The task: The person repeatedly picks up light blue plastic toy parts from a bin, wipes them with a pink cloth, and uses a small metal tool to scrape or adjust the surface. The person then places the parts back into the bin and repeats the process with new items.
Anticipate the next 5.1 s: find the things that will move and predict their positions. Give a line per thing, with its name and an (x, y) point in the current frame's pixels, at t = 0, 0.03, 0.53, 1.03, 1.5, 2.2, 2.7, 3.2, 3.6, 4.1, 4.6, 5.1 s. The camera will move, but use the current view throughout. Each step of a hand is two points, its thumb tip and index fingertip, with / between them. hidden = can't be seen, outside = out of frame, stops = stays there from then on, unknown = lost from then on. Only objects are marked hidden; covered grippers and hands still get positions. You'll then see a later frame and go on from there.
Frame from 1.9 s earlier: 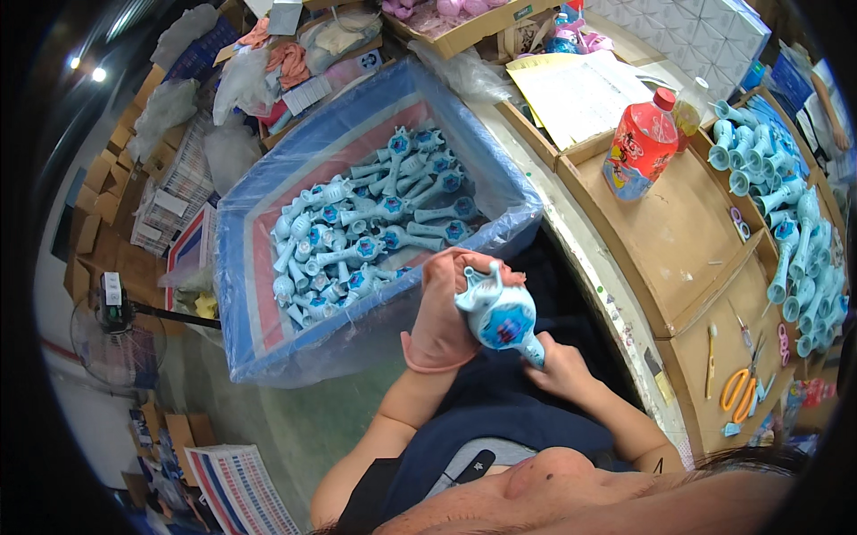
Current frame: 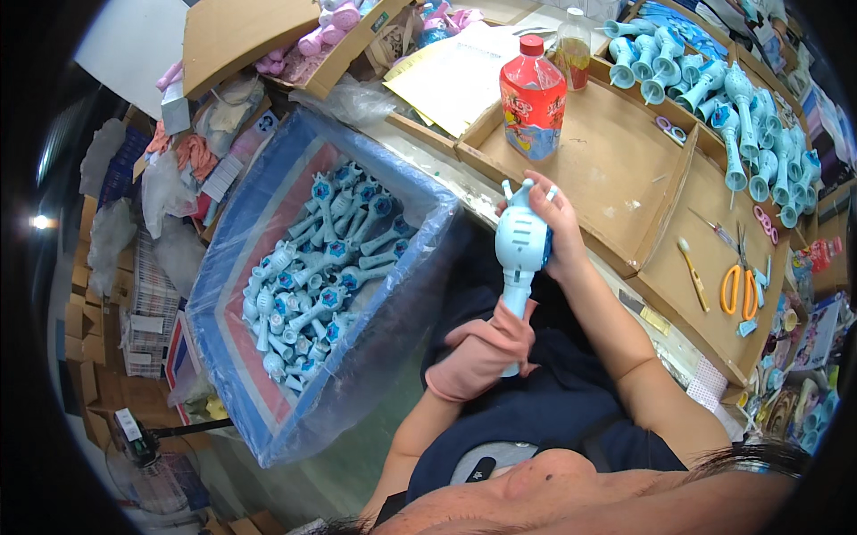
light blue toy wand: (518, 267) (517, 270) (514, 263) (520, 243) (488, 325) (487, 322) (517, 336) (572, 291) (500, 329) (492, 318) (491, 314) (490, 301)
pink cloth: (479, 353) (469, 359) (476, 349) (467, 333) (412, 309) (424, 327) (454, 354) (435, 317) (439, 349) (433, 331) stops
left hand: (513, 321)/(513, 318) (503, 310)/(508, 314) (512, 318)/(533, 331) (462, 285)/(506, 290) (402, 263)/(448, 254) (412, 283)/(437, 284) (436, 308)/(525, 303) (388, 292)/(449, 260) (431, 304)/(491, 296) (412, 269)/(467, 251) (413, 266)/(457, 247) (405, 269)/(465, 257)
right hand: (533, 189)/(522, 172) (538, 186)/(519, 173) (555, 214)/(496, 217) (529, 245)/(503, 247) (491, 357)/(518, 328) (497, 358)/(525, 324) (495, 336)/(492, 311) (500, 321)/(499, 300) (483, 336)/(484, 311) (500, 353)/(494, 349) (503, 332)/(487, 338) (510, 301)/(479, 322)

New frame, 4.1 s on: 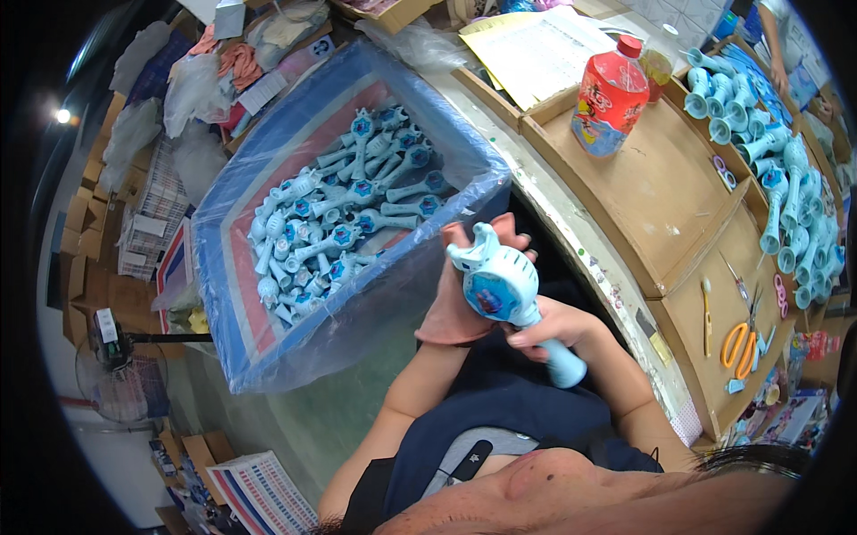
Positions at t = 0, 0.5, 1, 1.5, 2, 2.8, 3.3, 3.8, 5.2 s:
light blue toy wand: (513, 300) (513, 295) (519, 282) (519, 280) (521, 281) (522, 282) (523, 282) (524, 282) (750, 186)
pink cloth: (453, 297) (452, 293) (457, 296) (462, 299) (462, 299) (466, 300) (468, 300) (468, 300) (495, 290)
left hand: (449, 228)/(508, 225) (449, 225)/(497, 218) (441, 226)/(506, 231) (440, 234)/(513, 239) (447, 233)/(508, 231) (459, 235)/(514, 232) (464, 237)/(517, 237) (479, 250)/(515, 240) (499, 244)/(532, 262)
right hand: (512, 337)/(505, 331) (521, 317)/(501, 318) (538, 288)/(502, 301) (538, 285)/(500, 298) (533, 288)/(496, 295) (536, 287)/(502, 295) (530, 293)/(502, 297) (527, 298)/(505, 295) (702, 273)/(687, 259)

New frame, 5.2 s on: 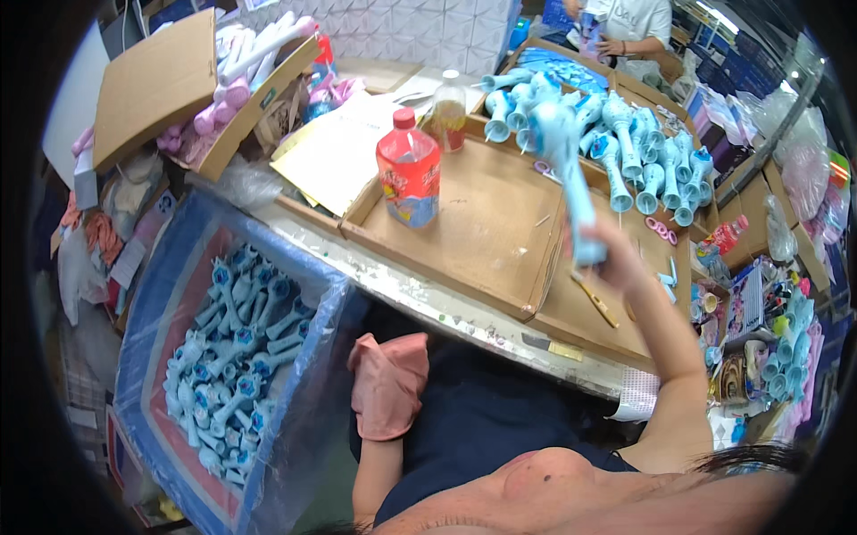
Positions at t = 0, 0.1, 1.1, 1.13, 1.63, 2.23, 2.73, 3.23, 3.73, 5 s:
light blue toy wand: (569, 174) (591, 150) hidden hidden hidden hidden hidden hidden hidden hidden
pink cloth: (388, 384) (394, 387) (427, 360) (423, 364) (367, 391) (348, 397) (359, 380) (274, 424) (213, 429) (210, 430)
red plastic bottle: (408, 173) (408, 173) (408, 173) (408, 173) (408, 173) (387, 250) (380, 254) (422, 137) (418, 150) (418, 150)
left hand: (370, 344)/(407, 345) (387, 352)/(413, 356) (419, 313)/(432, 299) (419, 317)/(424, 303) (386, 364)/(395, 337) (386, 358)/(379, 348) (388, 363)/(375, 355) (283, 407)/(281, 380) (181, 419)/(203, 399) (182, 424)/(181, 400)
right hand: (560, 273)/(542, 269) (585, 172)/(576, 182) (453, 285)/(446, 280) (449, 284)/(443, 283) (394, 253)/(392, 218) (413, 265)/(378, 273) (398, 275)/(364, 286) (403, 143)/(433, 113) (315, 259)/(303, 260) (229, 256)/(234, 260)

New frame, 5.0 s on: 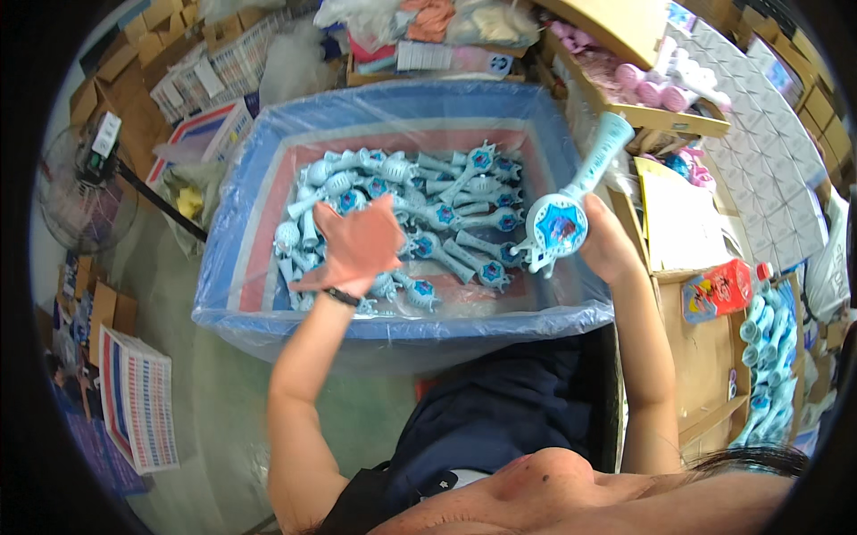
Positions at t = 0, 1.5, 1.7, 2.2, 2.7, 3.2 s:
pink cloth: (356, 245) (518, 376) (522, 348) (539, 384) (522, 354) (534, 347)
light blue toy wand: (572, 201) (556, 342) (548, 354) (546, 384) (541, 403) (543, 405)
left hand: (334, 207)/(369, 198) (554, 314)/(576, 320) (548, 306)/(577, 323) (538, 325)/(603, 356) (563, 362)/(573, 354) (572, 347)/(572, 358)
right hand: (584, 194)/(565, 192) (522, 395)/(540, 388) (521, 401)/(541, 396) (511, 446)/(509, 433) (530, 456)/(545, 442) (532, 457)/(547, 448)

